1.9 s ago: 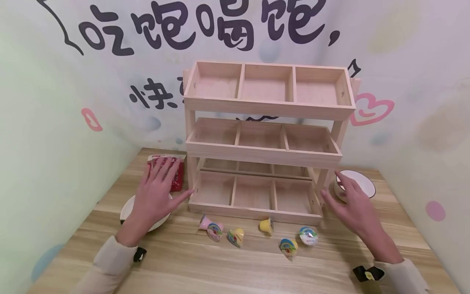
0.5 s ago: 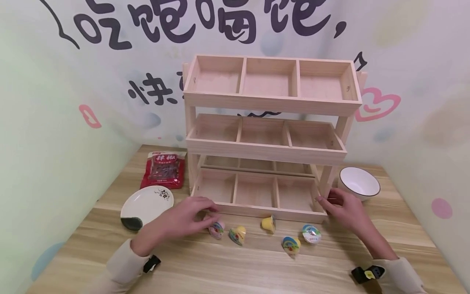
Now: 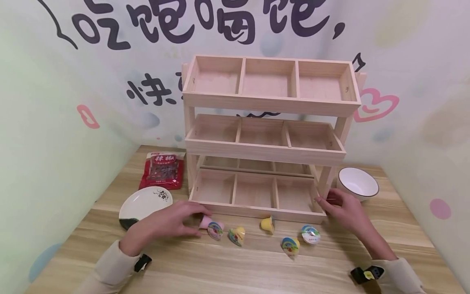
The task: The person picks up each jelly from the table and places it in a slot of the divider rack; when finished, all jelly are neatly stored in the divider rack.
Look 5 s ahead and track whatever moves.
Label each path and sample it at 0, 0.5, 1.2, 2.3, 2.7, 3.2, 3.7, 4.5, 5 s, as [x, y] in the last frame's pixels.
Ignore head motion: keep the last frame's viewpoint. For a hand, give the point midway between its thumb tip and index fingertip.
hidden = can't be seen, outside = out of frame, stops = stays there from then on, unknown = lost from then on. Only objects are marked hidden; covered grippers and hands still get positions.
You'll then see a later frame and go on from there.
pink jelly cup: [206, 221] [210, 213] [217, 187] [226, 191] stops
pink jelly cup: [215, 230] [215, 230] [215, 230] [215, 230] [215, 230] [215, 230] [215, 230] [224, 231] [225, 222]
left hand: [206, 226] [214, 213] [225, 186] [226, 192] [227, 191] [226, 191] [226, 229] [228, 234] [229, 223]

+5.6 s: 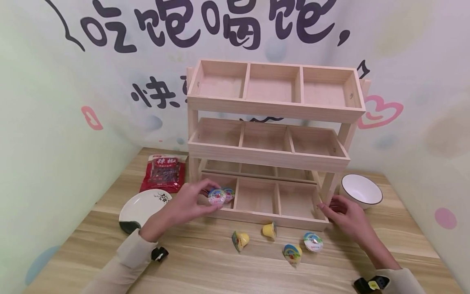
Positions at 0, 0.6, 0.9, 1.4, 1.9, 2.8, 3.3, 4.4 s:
left hand: [220, 198] [221, 192] [218, 191] [216, 195] [216, 196] [219, 194] [248, 214] [249, 246]

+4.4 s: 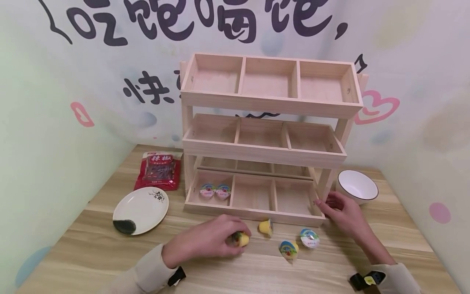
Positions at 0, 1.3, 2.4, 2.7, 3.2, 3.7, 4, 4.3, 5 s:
yellow jelly cup: [239, 239] [244, 216] [240, 194] [240, 193] [242, 195] [243, 198] [243, 199] [243, 199] [243, 194]
left hand: [245, 244] [251, 217] [247, 196] [247, 196] [248, 200] [247, 200] [245, 200] [244, 201] [247, 198]

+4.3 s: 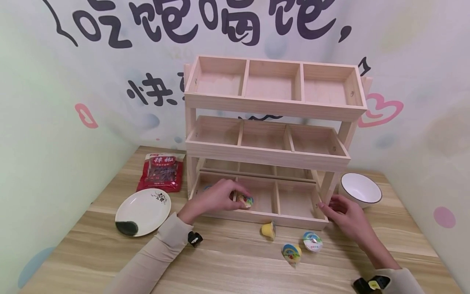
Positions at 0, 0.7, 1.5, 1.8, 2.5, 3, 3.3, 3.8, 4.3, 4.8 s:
yellow jelly cup: [268, 230] [268, 230] [268, 230] [268, 230] [268, 230] [268, 233] [270, 234] [266, 235] [266, 236] [265, 217]
left hand: [246, 203] [249, 200] [250, 200] [249, 200] [269, 220] [270, 237] [268, 238] [269, 237] [269, 240] [268, 219]

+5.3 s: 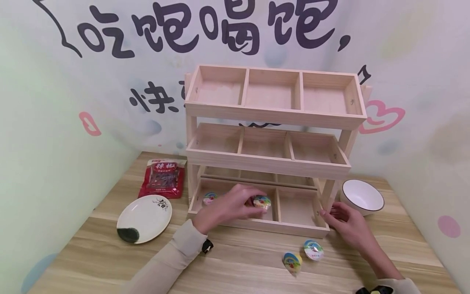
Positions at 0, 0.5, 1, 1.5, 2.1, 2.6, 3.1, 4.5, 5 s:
yellow jelly cup: [292, 261] [292, 261] [292, 261] [292, 261] [292, 261] [292, 265] [288, 261] [292, 210] [289, 209]
left hand: [265, 205] [265, 206] [264, 208] [265, 208] [285, 231] [298, 271] [291, 271] [299, 212] [293, 212]

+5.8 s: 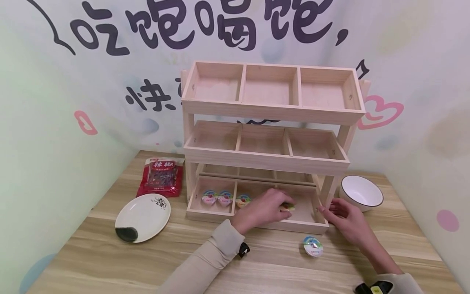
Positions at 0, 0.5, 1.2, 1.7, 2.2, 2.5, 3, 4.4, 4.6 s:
white jelly cup: [313, 247] [313, 247] [313, 247] [312, 249] [313, 248] [313, 248] [315, 237] [304, 211] [303, 211]
left hand: [292, 209] [292, 210] [315, 241] [319, 253] [319, 253] [318, 251] [321, 239] [308, 211] [307, 210]

